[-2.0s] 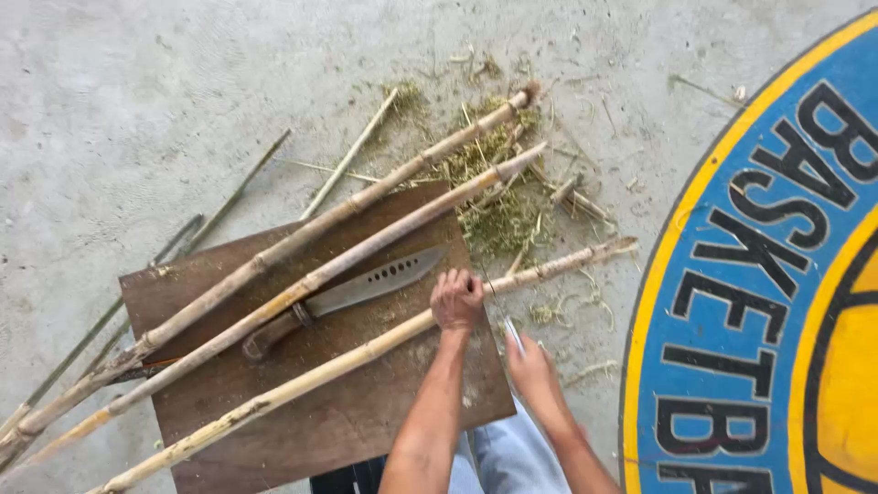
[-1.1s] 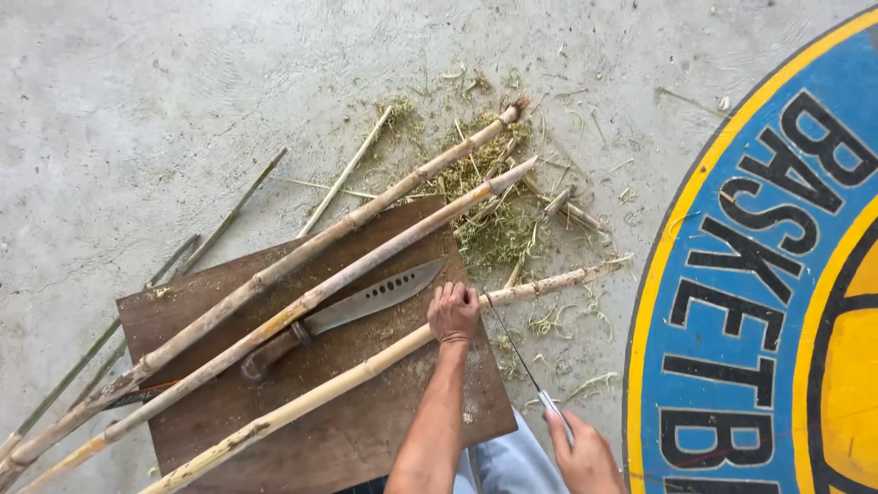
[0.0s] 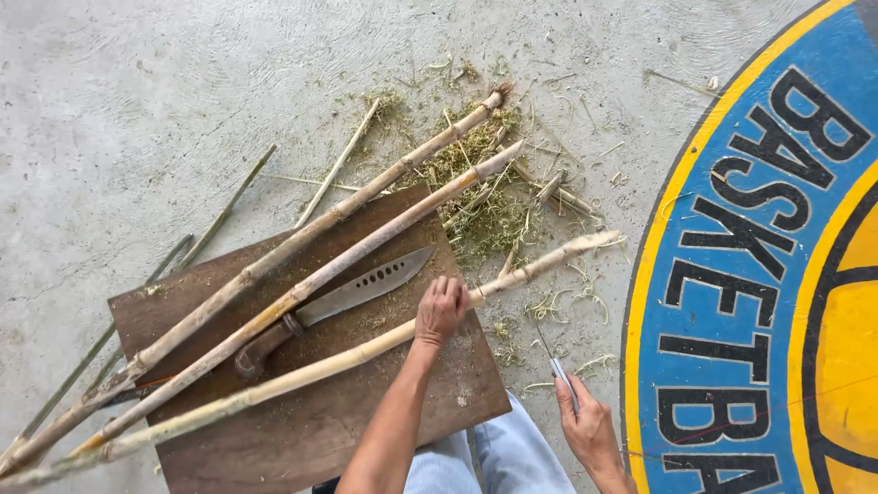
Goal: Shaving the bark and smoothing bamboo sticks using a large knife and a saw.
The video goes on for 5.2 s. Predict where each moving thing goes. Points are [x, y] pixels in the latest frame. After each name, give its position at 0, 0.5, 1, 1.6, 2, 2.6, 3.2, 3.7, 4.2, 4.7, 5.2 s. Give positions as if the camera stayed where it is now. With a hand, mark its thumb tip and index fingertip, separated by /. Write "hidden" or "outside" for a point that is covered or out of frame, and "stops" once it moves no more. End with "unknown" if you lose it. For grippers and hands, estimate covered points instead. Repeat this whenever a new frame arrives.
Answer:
pale shaved bamboo stick: [322, 369] [321, 369] [318, 375] [313, 387] [318, 374] [260, 394] [261, 402] [256, 405] [250, 411] [409, 373] outside
narrow hand saw with gray handle: [547, 351] [534, 378] [529, 381] [514, 364] [504, 338] [499, 321] [526, 366] [497, 342] [527, 351] [710, 409] [674, 378]
left hand: [463, 287]/[458, 292] [465, 273]/[460, 283] [467, 280]/[462, 289] [464, 285]/[461, 291] [464, 279]/[460, 286] [464, 277]/[461, 287] [460, 276]/[458, 286] [462, 280]/[459, 289] [457, 271]/[456, 283] [490, 360]/[487, 349] [518, 405]/[507, 403]
right hand: [559, 382]/[561, 375] [548, 406]/[551, 399] [543, 404]/[546, 400] [533, 378]/[540, 383] [530, 358]/[534, 362] [521, 337]/[528, 354] [554, 394]/[556, 397] [511, 358]/[515, 368] [545, 367]/[540, 372] [675, 424]/[694, 412] [578, 332]/[603, 342]

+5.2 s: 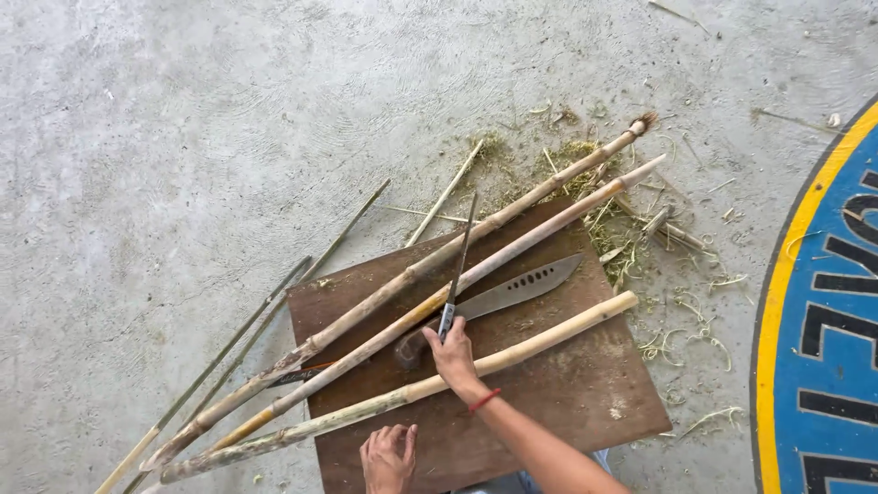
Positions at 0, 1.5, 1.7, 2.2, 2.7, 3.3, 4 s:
pale shaved bamboo stick: [405, 395] [405, 395] [405, 395] [405, 395] [336, 473] outside outside
narrow hand saw with gray handle: [456, 281] outside stops
large knife with perforated blade: [487, 301] [487, 301] outside [287, 441] [377, 308] [550, 286] [493, 282]
left hand: [415, 427]/[408, 435] outside outside outside [384, 488]/[378, 467] [431, 402]/[399, 378] [417, 388]/[402, 373]
right hand: [425, 328]/[448, 327] [512, 460]/[508, 438] [496, 449]/[494, 432] [507, 451]/[499, 439] outside/[437, 466] [576, 367]/[554, 347] [549, 405]/[525, 398]

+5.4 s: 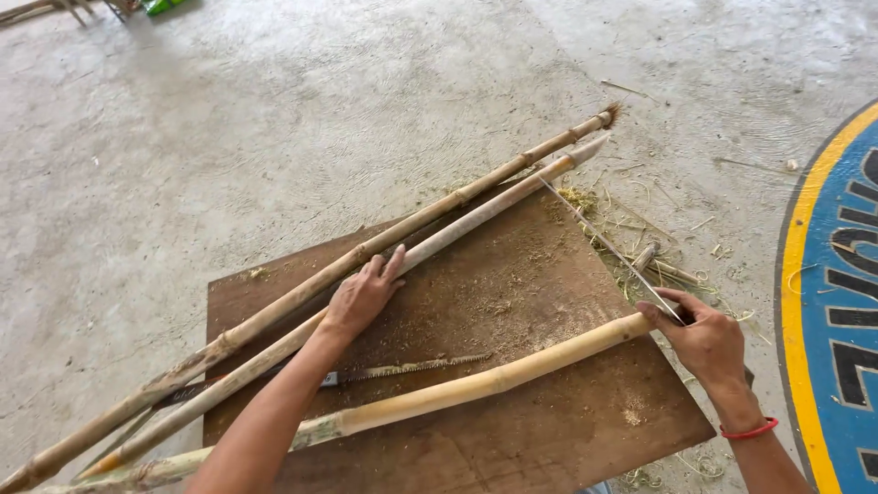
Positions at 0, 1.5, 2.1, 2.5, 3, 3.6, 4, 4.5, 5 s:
pale shaved bamboo stick: [350, 421] [404, 469] [501, 436] [559, 407] [552, 416] [550, 413] [541, 419] [547, 419] [537, 417]
large knife with perforated blade: [645, 284] [635, 279] [653, 288] [621, 301] [607, 287] [605, 285] [684, 267] [593, 244] [679, 271]
pointed bamboo stick with orange patches: [359, 291] [420, 286] stops
right hand: [643, 312]/[661, 292] [638, 310]/[645, 305] [707, 327]/[708, 305] [723, 340]/[674, 312] [721, 328]/[653, 315] [712, 327]/[653, 318] [749, 308]/[703, 307] [706, 304]/[650, 316] [732, 315]/[700, 326]

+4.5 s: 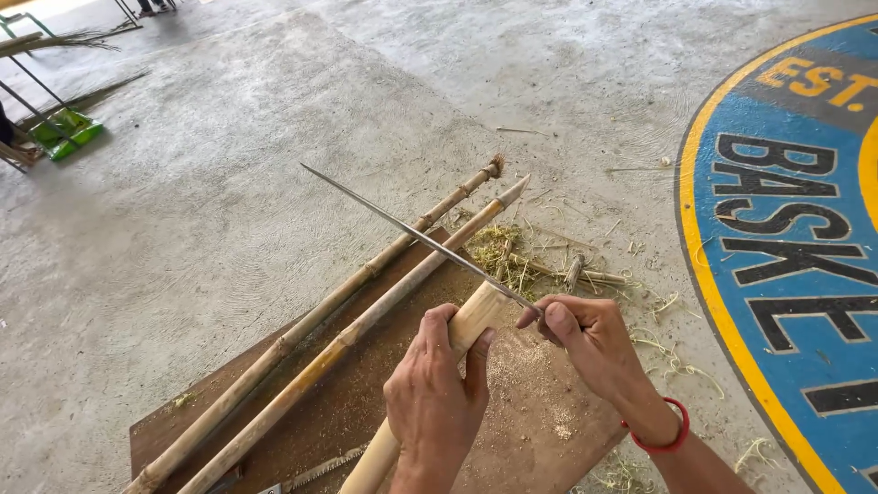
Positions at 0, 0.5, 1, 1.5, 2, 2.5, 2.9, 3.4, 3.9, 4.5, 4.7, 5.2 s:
pale shaved bamboo stick: [370, 471] [352, 472] [362, 458] [323, 450] [358, 470] [355, 471] [337, 489] outside [330, 486] outside outside outside
large knife with perforated blade: [480, 274] [569, 275] [475, 270] [477, 272] [479, 273] [456, 275] [509, 307] [509, 273] [457, 282] [558, 265] [538, 243] [526, 233]
left hand: [488, 334]/[454, 322] [463, 311]/[431, 302] [473, 338]/[449, 313] [449, 324]/[418, 303] [480, 336]/[456, 315] [480, 335]/[456, 314] [464, 333]/[449, 316] [473, 338]/[468, 329] [481, 339]/[473, 336] [458, 328]/[460, 334] [483, 312]/[484, 307] [370, 408]/[366, 388]
right hand: [549, 309]/[528, 329] [599, 306]/[587, 322] [541, 307]/[520, 346] [552, 341]/[554, 354] [550, 306]/[527, 340] [540, 311]/[522, 338] [571, 342]/[555, 352] [581, 310]/[558, 334] [547, 327]/[528, 343] [586, 305]/[558, 324] [527, 293]/[538, 308] [516, 273]/[530, 281]

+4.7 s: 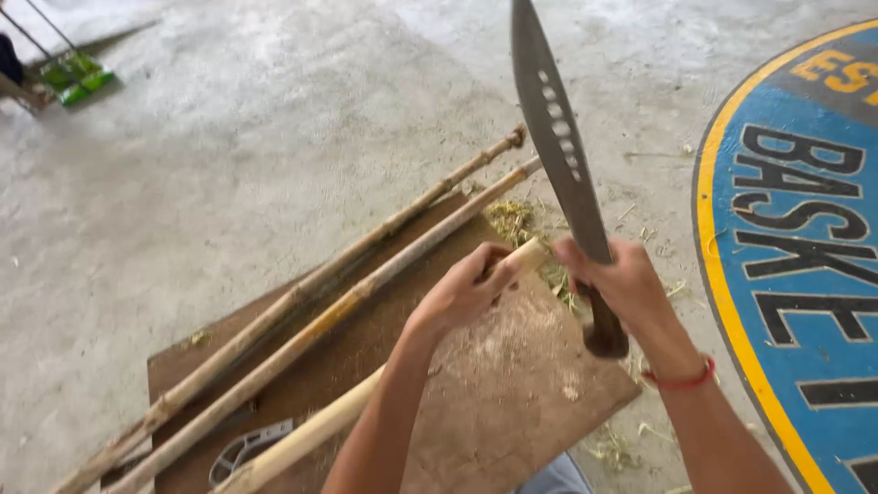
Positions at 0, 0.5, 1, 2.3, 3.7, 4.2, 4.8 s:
pale shaved bamboo stick: [309, 436] [307, 442] [295, 433] [431, 400] [432, 398] [428, 399] [159, 109]
large knife with perforated blade: [579, 206] [565, 197] [575, 174] [618, 366] [658, 252] [739, 247] [815, 282]
left hand: [516, 269]/[514, 267] [394, 351]/[389, 335] [336, 433]/[316, 412] [496, 355]/[470, 346] [454, 403]/[446, 364] [454, 386]/[438, 368] [320, 28]/[335, 59]
right hand: [564, 254]/[570, 272] [551, 237]/[563, 248] [582, 199]/[577, 225] [631, 393]/[658, 378] [672, 279]/[667, 278] [754, 243]/[748, 268] [819, 293]/[796, 310]

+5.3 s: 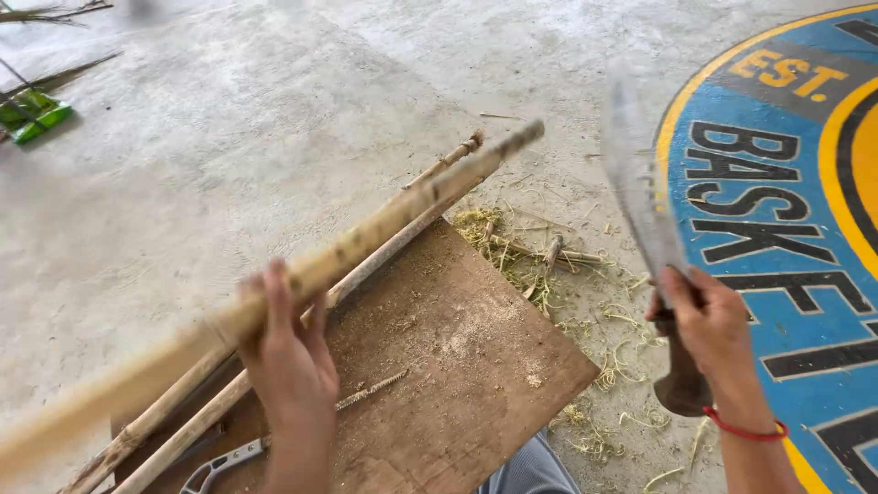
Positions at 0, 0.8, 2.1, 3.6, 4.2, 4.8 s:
pale shaved bamboo stick: [240, 320] [418, 398] [459, 396] [460, 383] [457, 377] [461, 370]
large knife with perforated blade: [661, 254] [600, 307] [566, 320] [559, 314] [577, 247] [569, 254]
left hand: [284, 271]/[287, 263] [426, 373]/[436, 370] [497, 362]/[475, 345] [464, 397]/[441, 371] [472, 379]/[451, 355] [472, 372]/[451, 351]
right hand: [669, 276]/[658, 286] [617, 329]/[624, 341] [586, 333]/[594, 328] [575, 331]/[591, 324] [587, 268]/[602, 276] [582, 274]/[598, 282]

